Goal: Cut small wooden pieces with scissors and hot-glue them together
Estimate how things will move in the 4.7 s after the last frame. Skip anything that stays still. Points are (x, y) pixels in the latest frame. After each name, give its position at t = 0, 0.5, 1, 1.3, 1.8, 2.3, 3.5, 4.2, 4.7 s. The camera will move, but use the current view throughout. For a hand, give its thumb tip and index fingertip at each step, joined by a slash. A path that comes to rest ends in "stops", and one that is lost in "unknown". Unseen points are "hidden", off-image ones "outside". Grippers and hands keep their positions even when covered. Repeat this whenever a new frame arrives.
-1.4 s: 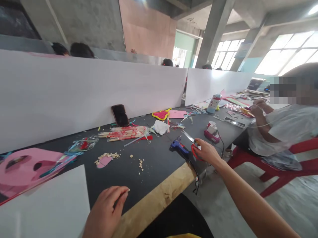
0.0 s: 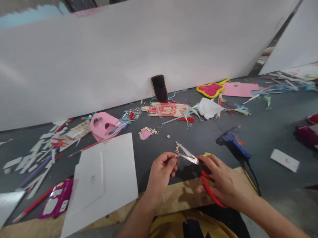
red and yellow handled scissors: (202, 167) (194, 175) (191, 176) (191, 174) (195, 175) (209, 156) stops
blue hot glue gun: (234, 143) (234, 143) (234, 143) (234, 143) (234, 143) (234, 143) (260, 141) (295, 151) (288, 152)
short thin wooden stick: (176, 156) (173, 165) (169, 164) (170, 160) (171, 165) (179, 163) (180, 172) (182, 174) (182, 175)
left hand: (176, 157)/(178, 159) (177, 162)/(178, 165) (173, 163)/(175, 168) (174, 162)/(174, 163) (175, 162)/(175, 164) (182, 160)/(183, 166) (184, 172)/(183, 176) (184, 173)/(183, 177) (186, 174)/(184, 177)
right hand: (200, 181)/(196, 160) (191, 189)/(186, 164) (187, 183)/(182, 167) (187, 180)/(183, 165) (194, 183)/(189, 163) (209, 162)/(209, 148) (265, 140)/(253, 143) (307, 147)/(295, 151) unknown

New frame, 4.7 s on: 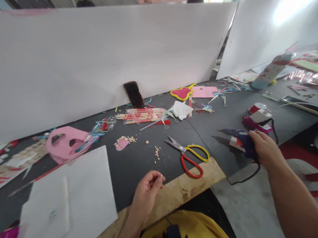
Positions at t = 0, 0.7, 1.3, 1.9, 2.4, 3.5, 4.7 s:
red and yellow handled scissors: (186, 153) (186, 153) (179, 163) (170, 175) (169, 179) (170, 176) (171, 176)
short thin wooden stick: (161, 177) (147, 168) (141, 167) (145, 168) (145, 171) (148, 173) (149, 172)
left hand: (164, 176)/(163, 179) (148, 169)/(150, 169) (142, 168)/(146, 168) (148, 167)/(150, 167) (148, 169)/(151, 170) (153, 170)/(156, 172) (154, 168)/(158, 171)

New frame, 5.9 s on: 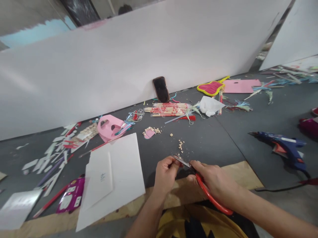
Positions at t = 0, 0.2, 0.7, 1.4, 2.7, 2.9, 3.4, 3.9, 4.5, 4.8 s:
short thin wooden stick: (176, 161) (177, 159) (175, 162) (176, 159) (175, 166) (175, 165) (176, 163) (176, 163) (175, 165) (175, 167)
right hand: (189, 174)/(190, 171) (190, 172)/(190, 163) (189, 179)/(188, 160) (191, 172)/(191, 165) (188, 180)/(187, 165) (189, 177)/(190, 169) (190, 179)/(189, 163) (188, 174)/(191, 173) (188, 181)/(189, 163) (190, 177)/(190, 168)

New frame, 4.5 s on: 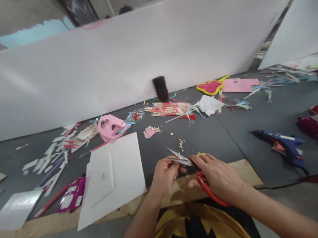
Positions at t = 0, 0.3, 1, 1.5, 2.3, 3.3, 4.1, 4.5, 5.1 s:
red and yellow handled scissors: (196, 169) (196, 173) (196, 169) (198, 172) (219, 149) (217, 150) (217, 153) (217, 154) (208, 155)
short thin wooden stick: (176, 163) (176, 165) (177, 164) (178, 161) (170, 149) hidden hidden hidden hidden
tiny wooden piece: hidden hidden hidden hidden hidden hidden (177, 147) (171, 148) (171, 153)
left hand: (181, 159)/(185, 165) (184, 162)/(184, 168) (182, 159)/(185, 163) (181, 159)/(184, 166) (171, 150)/(174, 152) (181, 142)/(180, 144) (177, 150)/(179, 147) (172, 147)/(174, 149) (169, 154)/(171, 155)
right hand: (189, 179)/(190, 161) (192, 175)/(191, 167) (190, 180)/(189, 160) (191, 172)/(194, 173) (209, 148)/(211, 138) (210, 151)/(211, 142) (209, 152)/(209, 143) (209, 155)/(209, 144) (201, 158)/(201, 146)

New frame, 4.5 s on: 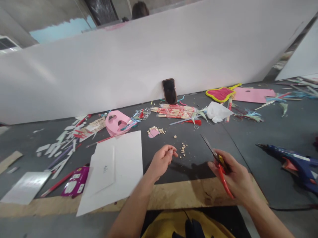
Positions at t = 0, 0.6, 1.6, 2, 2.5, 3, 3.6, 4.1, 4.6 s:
red and yellow handled scissors: (219, 163) (210, 163) (211, 171) (200, 174) (198, 177) (196, 180) (202, 179) (198, 178) (198, 181)
tiny wooden piece: (172, 151) (172, 156) (185, 153) (181, 158) (177, 160) (178, 161) (179, 159) (177, 161) (176, 163)
left hand: (174, 150)/(176, 152) (170, 157)/(172, 158) (184, 153)/(182, 153) (183, 158)/(177, 150) (180, 156)/(170, 152) (176, 160)/(165, 160) (175, 159)/(164, 158) (177, 159)/(165, 157) (175, 161)/(165, 161)
right hand: (211, 164)/(212, 152) (203, 166)/(203, 153) (205, 174)/(204, 160) (197, 177)/(195, 161) (194, 182)/(192, 166) (193, 184)/(190, 168) (195, 183)/(194, 165) (190, 187)/(192, 165) (192, 184)/(191, 167)

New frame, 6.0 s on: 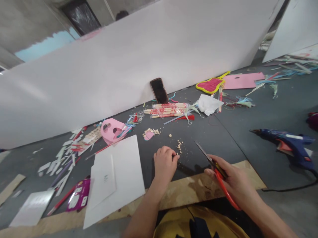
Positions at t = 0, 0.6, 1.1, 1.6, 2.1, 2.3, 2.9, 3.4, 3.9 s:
red and yellow handled scissors: (217, 171) (203, 174) (202, 175) (204, 177) (208, 174) (204, 177) (205, 178) (217, 171) (216, 171)
tiny wooden piece: (178, 155) (176, 156) (175, 162) (175, 164) (177, 164) (175, 163) (176, 164) (177, 159) hidden
left hand: (177, 155)/(176, 156) (176, 155)/(178, 157) (179, 162)/(180, 165) (180, 164)/(180, 168) (179, 161)/(180, 167) (180, 162)/(180, 166) (181, 163)/(180, 167) (177, 158)/(178, 162) (167, 153)/(168, 154)
right hand: (207, 169)/(206, 157) (200, 179)/(196, 162) (198, 182)/(195, 162) (206, 177)/(195, 163) (205, 176)/(197, 161) (204, 182)/(194, 164) (204, 182)/(194, 166) (207, 171)/(204, 158) (206, 171)/(205, 159)

